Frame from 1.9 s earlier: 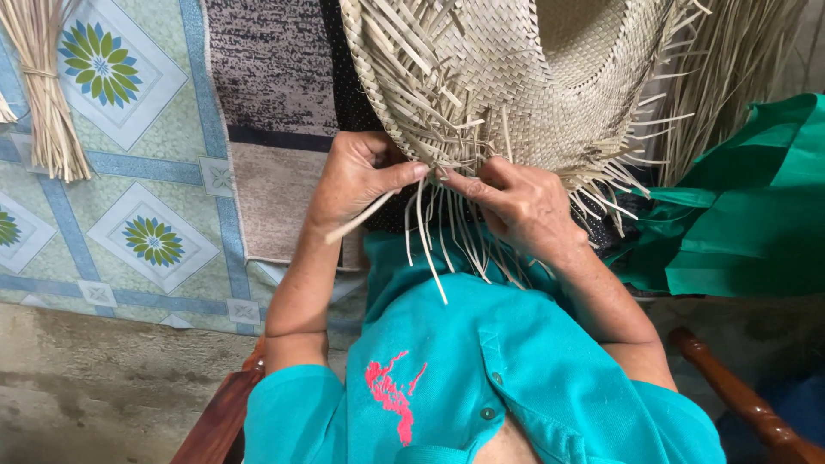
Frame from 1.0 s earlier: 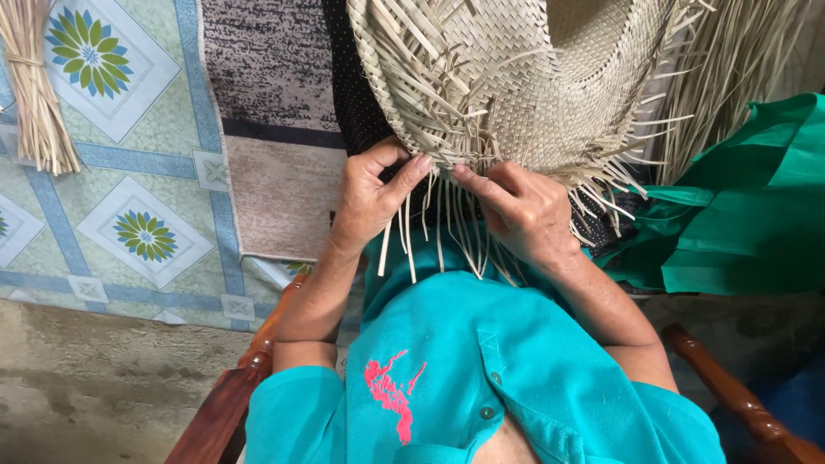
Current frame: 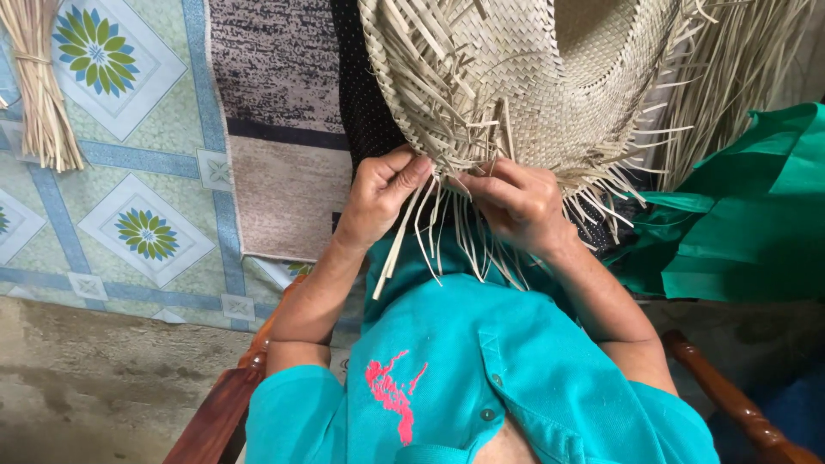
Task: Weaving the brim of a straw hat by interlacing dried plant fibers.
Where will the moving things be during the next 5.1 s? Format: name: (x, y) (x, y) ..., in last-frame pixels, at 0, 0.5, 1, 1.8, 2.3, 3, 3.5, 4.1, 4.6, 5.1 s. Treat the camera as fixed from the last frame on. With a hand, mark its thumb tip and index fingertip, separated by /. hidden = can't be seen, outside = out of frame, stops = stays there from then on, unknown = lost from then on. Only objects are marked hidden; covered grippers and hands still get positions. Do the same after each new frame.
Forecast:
woven straw hat: (522, 84) (518, 87) (526, 86) (524, 90) (525, 87) (546, 29) outside (526, 81) (524, 77) (529, 66)
left hand: (427, 164)/(431, 192) (421, 172)/(417, 178) (416, 180)/(436, 190) (416, 187)/(415, 180) (425, 186)/(415, 175) (442, 172)/(421, 162) (437, 168)/(422, 160) (438, 164)/(435, 158) (441, 167)/(441, 168) (437, 163)/(435, 174)
right hand: (478, 183)/(461, 184) (484, 181)/(472, 183) (477, 186)/(470, 190) (473, 183)/(465, 186) (474, 181)/(464, 185) (474, 190)/(452, 181) (514, 202)/(468, 183) (515, 220)/(486, 211) (499, 195)/(468, 183) (492, 191)/(461, 181)

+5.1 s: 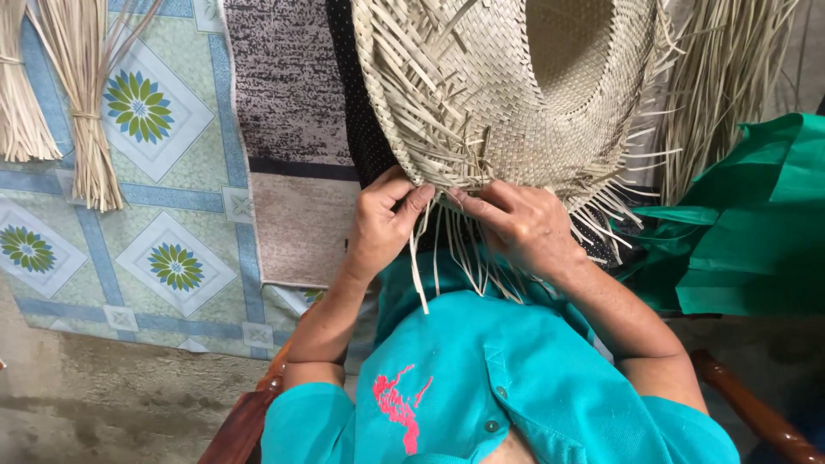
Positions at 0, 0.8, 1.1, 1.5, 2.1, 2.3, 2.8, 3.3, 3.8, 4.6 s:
woven straw hat: (509, 93) (507, 93) (509, 97) (504, 92) (506, 113) (508, 112) (506, 114) (501, 107) (496, 100) (438, 62)
left hand: (431, 183)/(431, 193) (431, 216)/(428, 227) (415, 230)/(424, 229) (430, 282)/(439, 285) (426, 214)/(420, 203) (425, 212)/(422, 203) (429, 214)/(420, 204) (438, 212)/(405, 209) (431, 201)/(429, 184) (323, 166)/(322, 166)
right hand: (486, 207)/(456, 199) (471, 214)/(464, 215) (479, 211)/(463, 209) (482, 214)/(467, 210) (473, 212)/(463, 210) (474, 210)/(464, 209) (474, 211)/(464, 209) (469, 214)/(461, 211) (493, 217)/(455, 205) (599, 174)/(604, 179)

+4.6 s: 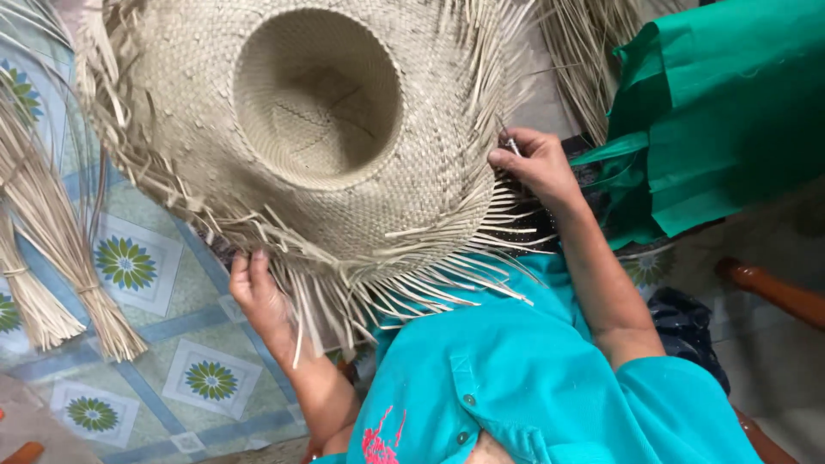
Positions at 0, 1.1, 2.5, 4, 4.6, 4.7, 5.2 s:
woven straw hat: (303, 129) (461, 83) (324, 130) (330, 133) (297, 153) (317, 147) (329, 155)
left hand: (258, 253)/(258, 253) (402, 177)/(388, 135) (297, 235)/(305, 235) (298, 239)/(319, 252) (302, 313)/(293, 289) (279, 315)/(278, 300) (311, 369)/(322, 362)
right hand: (490, 155)/(500, 156) (533, 68)/outside (366, 232)/(363, 220) (339, 223)/(356, 225) (311, 260)/(339, 252) (321, 251)/(341, 246) (341, 250)/(349, 244)

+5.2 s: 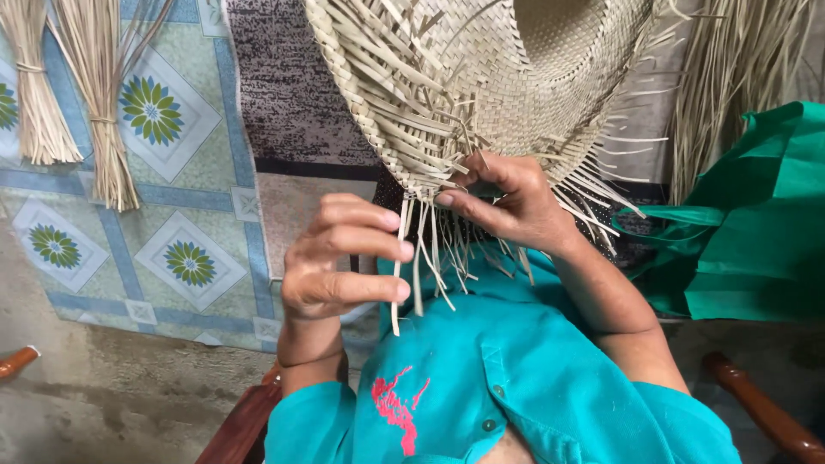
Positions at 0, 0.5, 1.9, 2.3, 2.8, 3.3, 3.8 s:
woven straw hat: (483, 88) (479, 92) (470, 81) (475, 103) stops
left hand: (397, 306)/(409, 303) (401, 208)/(399, 205) (393, 190)/(395, 180) (404, 177)/(401, 172) (406, 177)/(411, 179) (396, 180)/(406, 199) (412, 198)/(412, 199)
right hand: (443, 194)/(454, 191) (439, 196)/(454, 198) (437, 185)/(484, 182) (466, 219)/(484, 211) (444, 176)/(464, 193) (440, 181)/(459, 196) (428, 188)/(466, 192)

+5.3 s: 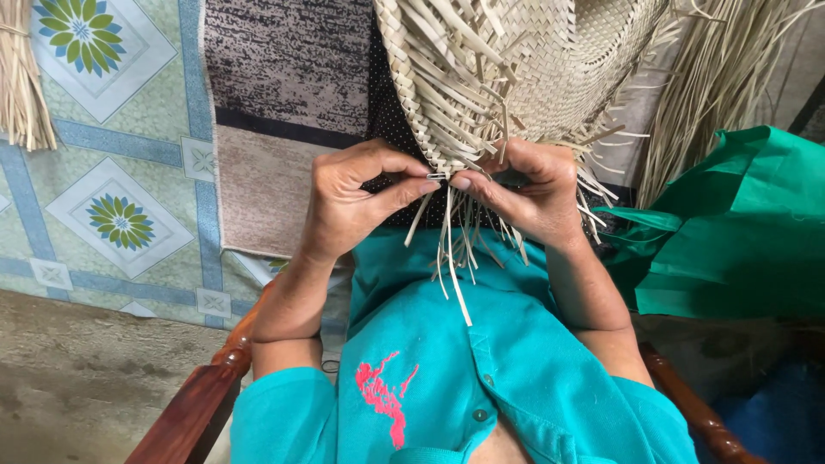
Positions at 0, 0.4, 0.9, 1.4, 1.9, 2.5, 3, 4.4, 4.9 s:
left hand: (433, 183)/(426, 172) (427, 182)/(418, 157) (439, 183)/(403, 160) (423, 163)/(413, 160) (423, 153)/(423, 152) (426, 155)/(430, 169) (428, 158)/(442, 172) (438, 233)/(445, 229) (445, 188)/(438, 174)
right hand: (452, 172)/(479, 181) (453, 173)/(477, 184) (453, 176)/(471, 179) (454, 170)/(503, 170) (463, 165)/(479, 169) (454, 160)/(465, 173) (445, 169)/(470, 175) (469, 175)/(496, 186) (465, 174)/(492, 184)

